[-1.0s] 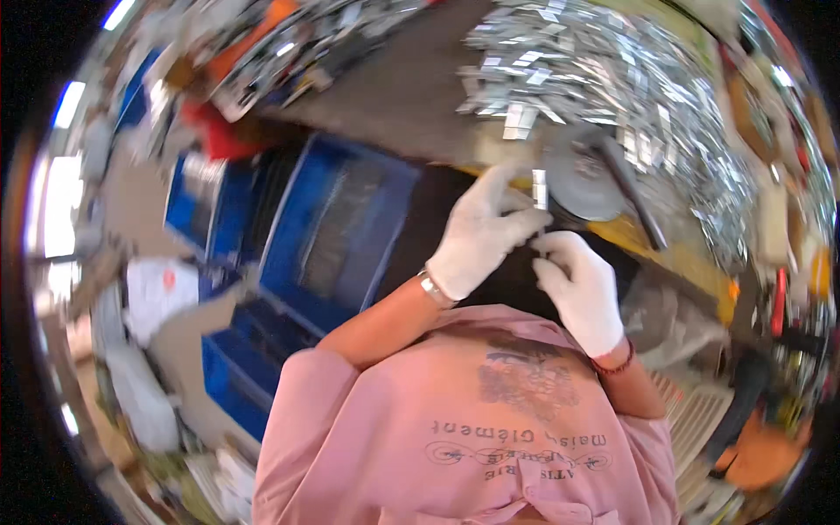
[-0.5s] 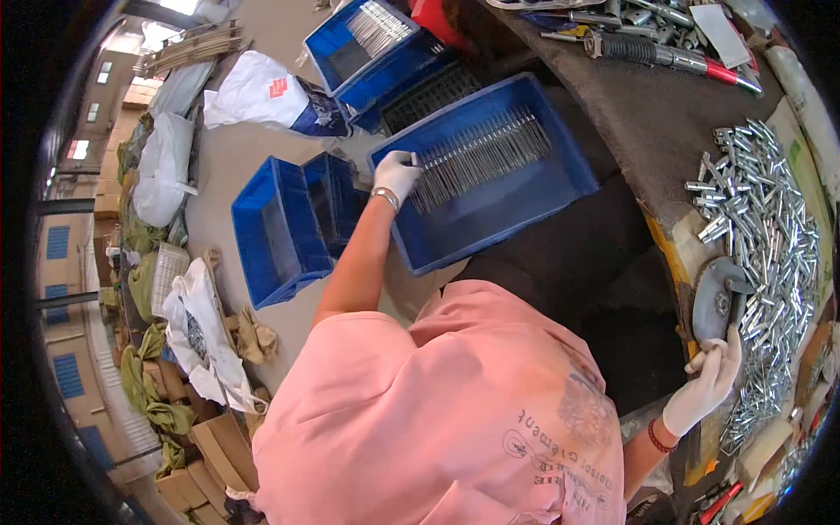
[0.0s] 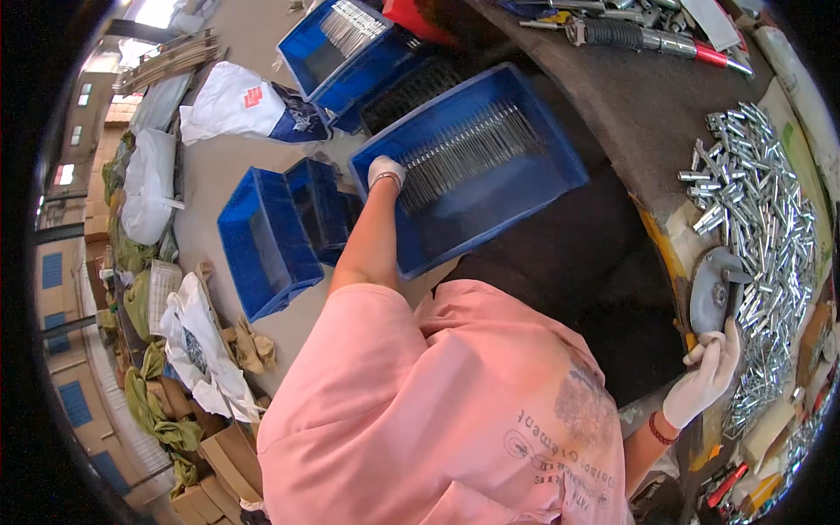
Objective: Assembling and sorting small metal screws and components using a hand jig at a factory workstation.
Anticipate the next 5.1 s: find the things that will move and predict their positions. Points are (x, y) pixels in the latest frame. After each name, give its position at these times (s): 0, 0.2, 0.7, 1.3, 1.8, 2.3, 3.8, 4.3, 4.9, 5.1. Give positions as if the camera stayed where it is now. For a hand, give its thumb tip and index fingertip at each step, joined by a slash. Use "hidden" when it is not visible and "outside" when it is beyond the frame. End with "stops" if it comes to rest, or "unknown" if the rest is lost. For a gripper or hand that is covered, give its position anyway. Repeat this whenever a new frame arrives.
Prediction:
short silver metal socket: hidden hidden hidden (685, 202) (693, 284) (686, 281) stops
left hand: (388, 164)/(388, 162) (386, 168)/(384, 172) (683, 216)/(697, 174) (678, 206)/(694, 206) (682, 291)/(695, 290) (677, 280)/(685, 277) stops
right hand: (717, 342)/(728, 318) (710, 335)/(717, 314) (695, 336)/(701, 314) (734, 383)/(735, 382) (724, 353)/(730, 349) (706, 342)/(709, 339) (735, 328)/(731, 328) (697, 316)/(704, 313) (703, 323)/(718, 313) (714, 342)/(734, 319)

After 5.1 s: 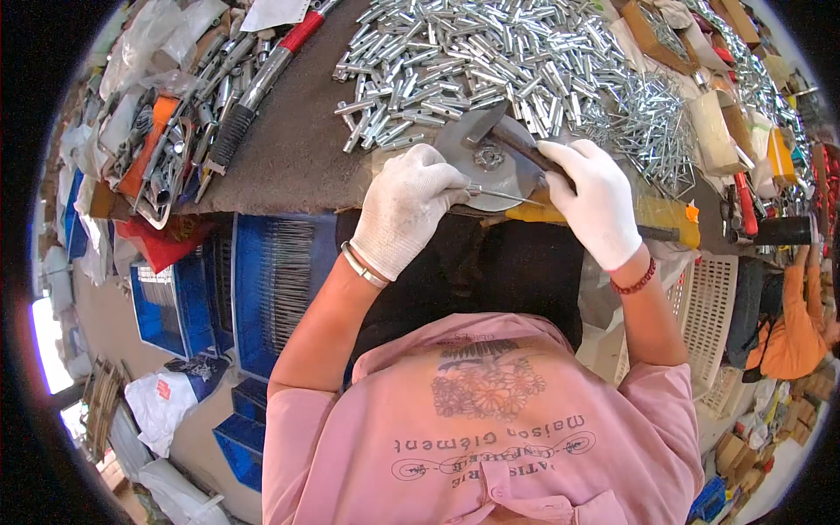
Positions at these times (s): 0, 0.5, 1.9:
hammer with dark handle: (524, 148) (510, 209) (519, 139)
short silver metal socket: (467, 189) hidden (356, 222)
thin metal rod: (509, 197) (511, 188) (394, 263)
left hand: (460, 200)/(459, 190) (456, 197)/(454, 187) (372, 241)/(347, 213)
right hand: (556, 178)/(545, 143) (550, 242)/(531, 208) (533, 203)/(521, 153)

